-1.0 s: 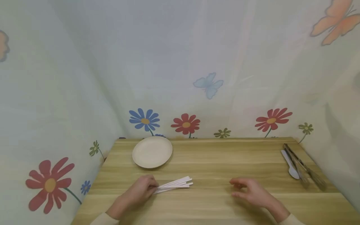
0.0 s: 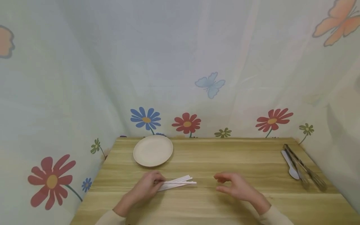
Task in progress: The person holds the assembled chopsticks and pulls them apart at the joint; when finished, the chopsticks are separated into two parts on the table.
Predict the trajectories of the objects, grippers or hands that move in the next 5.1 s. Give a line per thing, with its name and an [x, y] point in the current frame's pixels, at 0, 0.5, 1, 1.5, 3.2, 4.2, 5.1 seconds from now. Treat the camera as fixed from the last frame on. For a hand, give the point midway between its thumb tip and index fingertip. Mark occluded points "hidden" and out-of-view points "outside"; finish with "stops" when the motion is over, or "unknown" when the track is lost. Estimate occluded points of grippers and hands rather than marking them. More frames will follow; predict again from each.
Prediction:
white chopstick tip half: [168, 182] [173, 181] [177, 181] [178, 179] [165, 174] [173, 180] [177, 186]
white chopstick handle half: [186, 182] [192, 181] [196, 180] [197, 179] [233, 174] [230, 180] [232, 187]
left hand: [162, 180] [167, 179] [170, 179] [173, 178] [162, 174] [169, 179] [171, 184]
right hand: [211, 181] [206, 179] [202, 178] [195, 178] [221, 172] [220, 178] [224, 185]

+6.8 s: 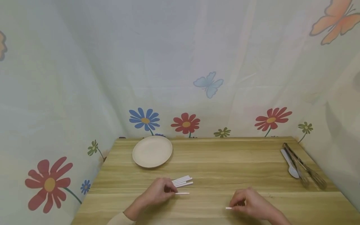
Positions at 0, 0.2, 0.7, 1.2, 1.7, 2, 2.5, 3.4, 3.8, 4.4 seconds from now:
white chopstick handle half: [234, 208] [234, 211] [233, 216] [233, 219] [233, 221] [233, 222] hidden hidden hidden hidden
right hand: [225, 207] [225, 208] [225, 214] [227, 217] [228, 219] [228, 220] [229, 224] stops

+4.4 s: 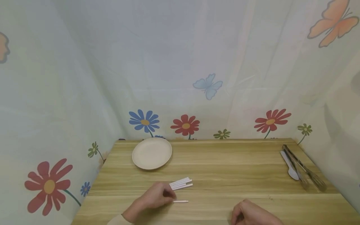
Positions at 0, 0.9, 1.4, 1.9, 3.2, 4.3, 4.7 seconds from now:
left hand: [171, 197] [169, 186] [166, 184] stops

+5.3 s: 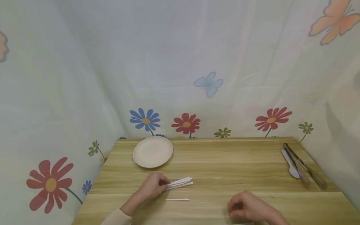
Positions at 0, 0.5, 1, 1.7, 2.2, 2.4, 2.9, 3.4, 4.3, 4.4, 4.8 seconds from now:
white chopstick tip half: [170, 184] [171, 184] [173, 186] [178, 185] [182, 184] [183, 183] [185, 183] [186, 183] [171, 172] [169, 171] [175, 177]
white chopstick handle half: [183, 180] [184, 181] [187, 184] [193, 184] [199, 184] [200, 183] [201, 183] [201, 184] [226, 174] [229, 173] [225, 180]
left hand: [166, 183] [168, 182] [170, 184] [176, 184] [181, 182] [182, 182] [186, 181] [189, 182] unknown
right hand: [225, 211] [221, 202] [216, 194] [208, 184] [202, 181] [200, 182] [196, 182] [195, 182] unknown

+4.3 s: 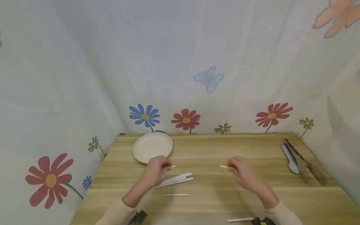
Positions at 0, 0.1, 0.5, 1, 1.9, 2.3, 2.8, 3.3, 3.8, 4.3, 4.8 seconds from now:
white chopstick tip half: [170, 169] [169, 168] [174, 173] [175, 175] [178, 178] [178, 179] [180, 182] [182, 185] [182, 187] [182, 189] [182, 191]
white chopstick handle half: [226, 170] [229, 169] [224, 176] [225, 180] [229, 188] [229, 191] [231, 196] [232, 203] [231, 207] [231, 210] [231, 212]

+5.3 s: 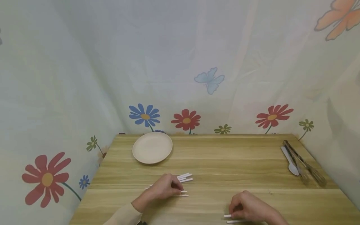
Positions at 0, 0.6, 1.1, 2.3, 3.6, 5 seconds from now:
white chopstick tip half: [182, 192] [181, 192] [181, 192] [182, 194] [181, 194] [175, 194]
left hand: [178, 189] [178, 190] [178, 190] [178, 192] [177, 192] [168, 178]

